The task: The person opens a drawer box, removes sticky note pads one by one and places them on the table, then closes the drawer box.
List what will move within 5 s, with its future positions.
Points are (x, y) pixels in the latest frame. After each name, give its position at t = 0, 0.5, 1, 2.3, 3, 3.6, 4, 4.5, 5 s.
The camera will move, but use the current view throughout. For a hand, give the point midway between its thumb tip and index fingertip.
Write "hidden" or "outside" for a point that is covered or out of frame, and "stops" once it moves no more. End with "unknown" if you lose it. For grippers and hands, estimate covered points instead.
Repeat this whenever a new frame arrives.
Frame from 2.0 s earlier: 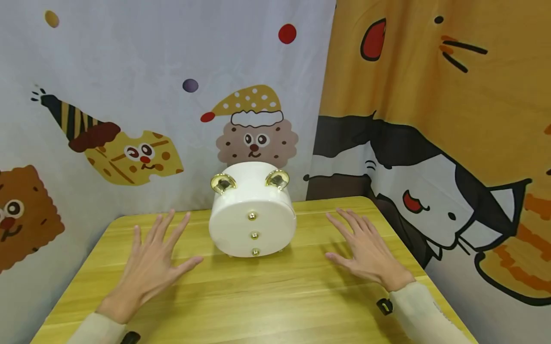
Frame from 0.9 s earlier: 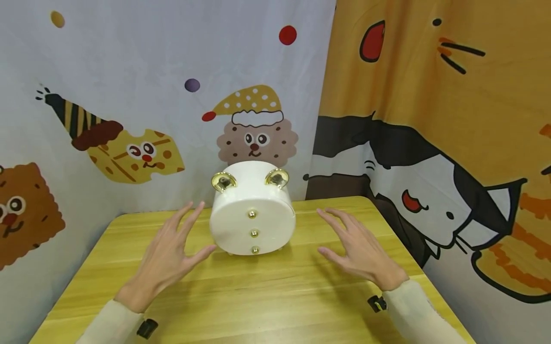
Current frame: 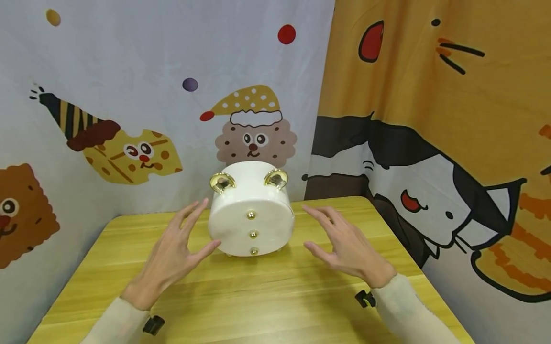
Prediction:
left hand: (211, 224) (214, 221) (217, 220) (223, 219) (222, 218) (222, 218) (223, 219) (222, 219) (217, 220)
right hand: (305, 226) (299, 226) (291, 227) (258, 224) (250, 223) (247, 223) (249, 223) (250, 225) (251, 227)

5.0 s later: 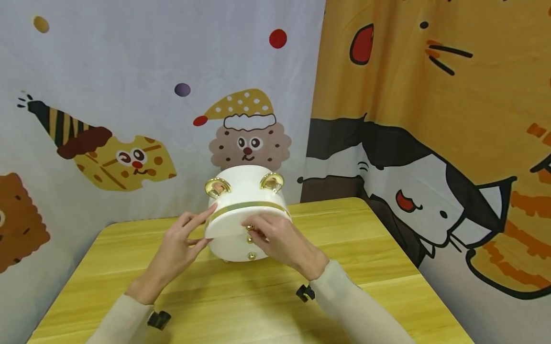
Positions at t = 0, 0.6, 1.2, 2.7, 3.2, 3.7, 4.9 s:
white drawer with gold knob: (241, 220) (241, 222) (240, 224) (241, 231) (242, 234) (242, 238) (243, 245)
left hand: (212, 225) (208, 217) stops
right hand: (247, 231) (247, 233) (248, 236) (249, 243) (251, 246) (252, 250) (253, 259)

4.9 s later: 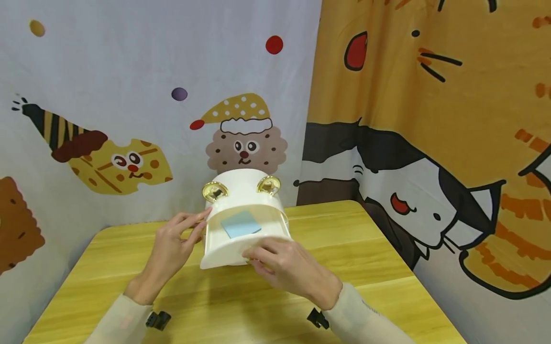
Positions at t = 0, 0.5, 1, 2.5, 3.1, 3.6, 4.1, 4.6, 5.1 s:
white drawer with gold knob: (240, 247) (241, 250) (241, 254) (245, 265) stops
right hand: (249, 261) (250, 265) (251, 271) (252, 285) (251, 287) (251, 289) (255, 280) (260, 266) (263, 248)

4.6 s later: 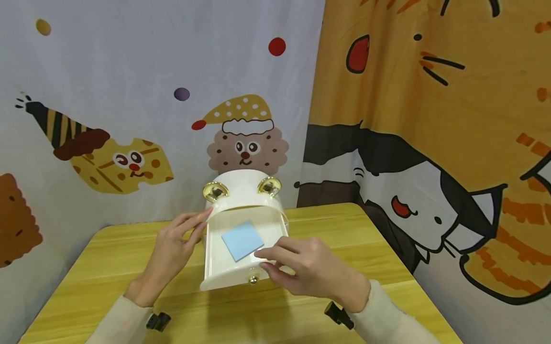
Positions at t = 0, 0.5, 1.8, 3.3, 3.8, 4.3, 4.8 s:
right hand: (260, 267) (263, 249) (247, 233) (236, 247) (236, 250) stops

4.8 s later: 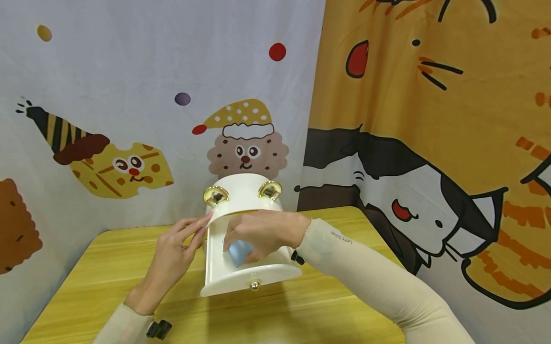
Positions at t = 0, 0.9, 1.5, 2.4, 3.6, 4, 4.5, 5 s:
blue sticky note pad: (240, 249) (241, 249) (241, 249) (243, 245) (253, 237) (260, 235) (267, 233) (275, 230)
right hand: (236, 258) (237, 259) (235, 261) (236, 256) (246, 247) (253, 246) (260, 243) (270, 238)

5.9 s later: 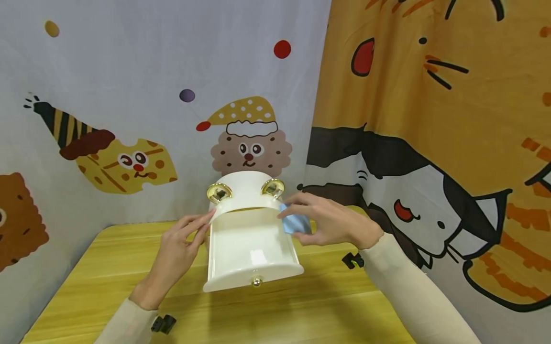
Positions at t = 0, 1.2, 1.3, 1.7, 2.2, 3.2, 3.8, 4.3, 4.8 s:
blue sticky note pad: (295, 223) (310, 222) (311, 222) (315, 225) (320, 225) (320, 226) (321, 229) (320, 233) (319, 236)
right hand: (289, 230) (303, 227) (304, 228) (309, 229) (313, 229) (315, 224) (316, 227) (316, 229) (316, 232)

